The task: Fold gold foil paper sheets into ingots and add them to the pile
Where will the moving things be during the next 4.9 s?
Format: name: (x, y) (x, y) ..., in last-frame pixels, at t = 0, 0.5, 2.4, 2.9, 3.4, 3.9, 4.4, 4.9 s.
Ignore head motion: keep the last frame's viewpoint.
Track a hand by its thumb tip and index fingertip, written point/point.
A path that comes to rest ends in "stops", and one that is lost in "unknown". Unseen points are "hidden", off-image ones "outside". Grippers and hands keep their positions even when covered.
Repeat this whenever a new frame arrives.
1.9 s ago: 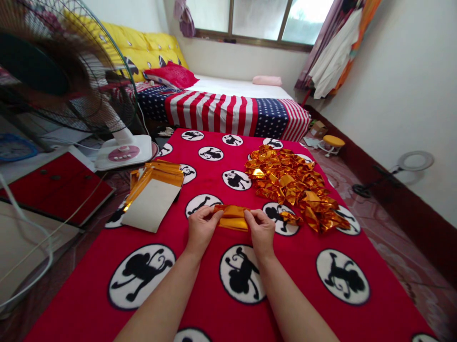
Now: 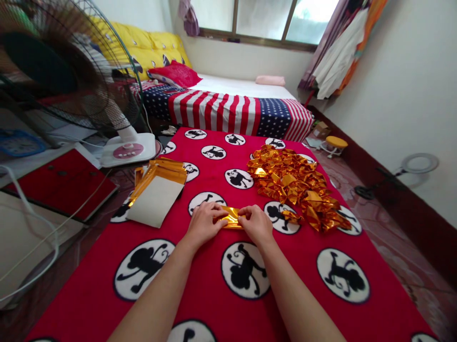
gold foil paper sheet: (231, 218) (233, 218) (228, 219) (229, 218) (234, 205) (234, 204) (233, 203) (229, 201)
right hand: (241, 216)/(240, 215) (190, 241)/(213, 207) (217, 249)/(236, 217) (217, 249)/(236, 217) (223, 230)/(241, 205) (225, 219)/(239, 198) (223, 215)/(237, 197) (236, 220)/(238, 200)

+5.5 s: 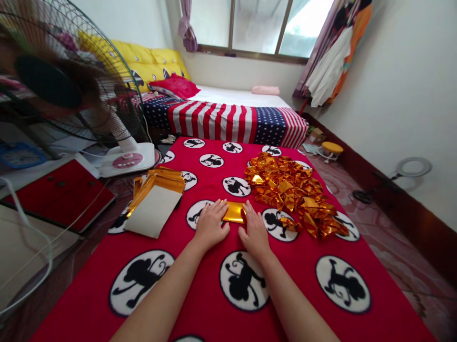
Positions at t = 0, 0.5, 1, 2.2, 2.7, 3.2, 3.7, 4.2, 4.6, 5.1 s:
gold foil paper sheet: (233, 212) (233, 208) (233, 224) (232, 221) (232, 221) (230, 207) stops
left hand: (226, 222)/(232, 207) (227, 211)/(231, 211) (225, 212)/(226, 211) (221, 211)/(221, 214) (221, 212)/(221, 214) (219, 202)/(218, 206) (219, 203)/(218, 200) (225, 211)/(221, 204) (222, 214)/(221, 204) (223, 215)/(221, 204)
right hand: (244, 228)/(243, 205) (246, 215)/(245, 207) (240, 221)/(243, 227) (246, 215)/(247, 220) (246, 214)/(246, 219) (241, 202)/(241, 209) (240, 201)/(240, 201) (230, 211)/(236, 203) (239, 215)/(237, 203) (237, 211)/(235, 204)

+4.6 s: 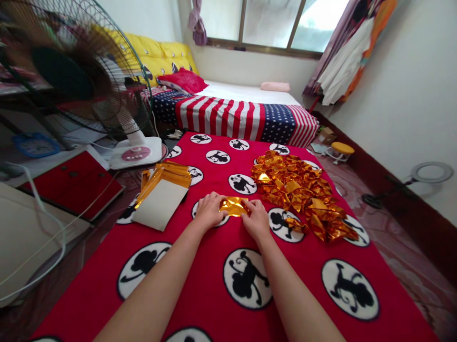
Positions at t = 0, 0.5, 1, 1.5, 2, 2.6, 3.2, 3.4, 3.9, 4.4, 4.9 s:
gold foil paper sheet: (233, 205) (233, 206) (234, 206) (234, 206) (234, 206) (234, 206) (235, 206) (235, 206) (236, 206) (230, 196) (234, 200)
left hand: (227, 211)/(226, 201) (228, 212)/(226, 201) (226, 212)/(226, 201) (223, 213)/(226, 201) (226, 212)/(226, 201) (226, 213)/(227, 201) (232, 215)/(232, 201) (226, 217)/(232, 204) (231, 205)/(230, 193) (225, 193)/(222, 192) (229, 196)/(225, 195)
right hand: (244, 213)/(242, 201) (242, 209)/(241, 201) (248, 211)/(240, 202) (248, 212)/(240, 202) (253, 210)/(244, 203) (233, 218)/(242, 200) (239, 218)/(243, 200) (243, 217)/(243, 201) (248, 206)/(247, 190) (246, 198)/(250, 190) (245, 198)/(249, 192)

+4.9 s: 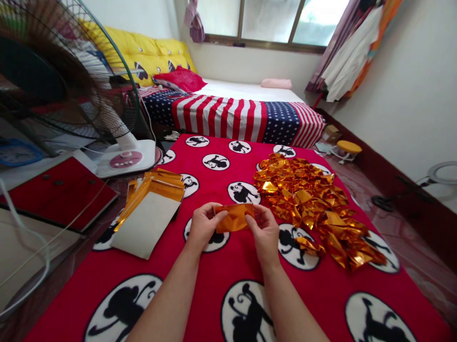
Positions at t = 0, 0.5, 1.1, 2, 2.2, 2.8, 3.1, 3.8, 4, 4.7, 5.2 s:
gold foil paper sheet: (234, 218) (233, 221) (238, 199) (229, 211) (241, 199) (234, 204) (236, 207) (233, 208) (234, 209) (240, 205) (240, 206)
left hand: (228, 212)/(224, 210) (225, 207)/(223, 201) (211, 198)/(215, 196) (221, 205)/(220, 199) (220, 206)/(213, 192) (229, 219)/(229, 209) (232, 223)/(233, 216) (235, 217)/(237, 217) (235, 216)/(237, 218) (232, 215)/(232, 215) (233, 216)/(229, 213)
right hand: (247, 215)/(251, 206) (251, 215)/(251, 216) (256, 215)/(256, 214) (241, 223)/(236, 217) (249, 216)/(244, 213) (243, 219)/(240, 216) (245, 218)/(239, 218) (245, 217)/(238, 216) (243, 217)/(238, 218) (248, 216)/(243, 221) (246, 217)/(244, 221)

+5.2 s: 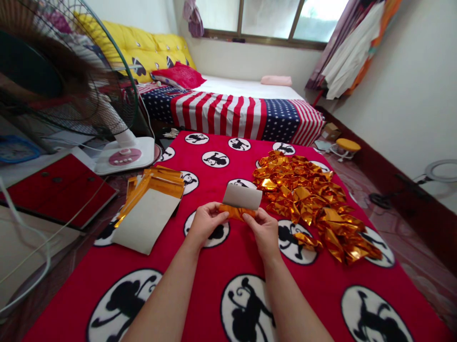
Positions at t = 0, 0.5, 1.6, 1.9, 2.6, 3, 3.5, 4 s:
left hand: (232, 212)/(229, 210) (232, 211)/(227, 201) (230, 209)/(225, 198) (230, 209)/(225, 199) (227, 207)/(221, 196) (229, 208)/(223, 196) (226, 206)/(219, 194) (226, 207)/(215, 192)
right hand: (245, 214)/(244, 217) (245, 212)/(244, 217) (247, 211)/(247, 217) (242, 214)/(241, 216) (242, 214)/(242, 214) (245, 212)/(250, 210) (244, 211)/(244, 214) (245, 210)/(245, 217)

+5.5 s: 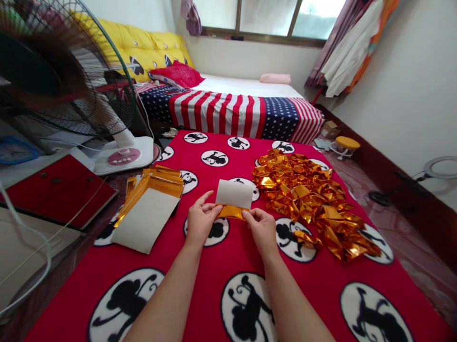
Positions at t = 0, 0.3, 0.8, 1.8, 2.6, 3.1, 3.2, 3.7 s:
gold foil paper sheet: (233, 199) (232, 206) (233, 206) (232, 209) (232, 209) (232, 211) (227, 208) (231, 208)
left hand: (223, 206)/(212, 191) (220, 212)/(216, 197) (219, 214)/(218, 205) (225, 219)/(226, 214) (216, 217)/(224, 213) (222, 218)/(224, 214) stops
right hand: (245, 210)/(246, 221) (244, 216)/(246, 226) (244, 218)/(245, 224) (230, 220)/(240, 218) (235, 220)/(242, 218) (242, 221)/(242, 215) (220, 224)/(226, 208) (219, 238)/(232, 216)

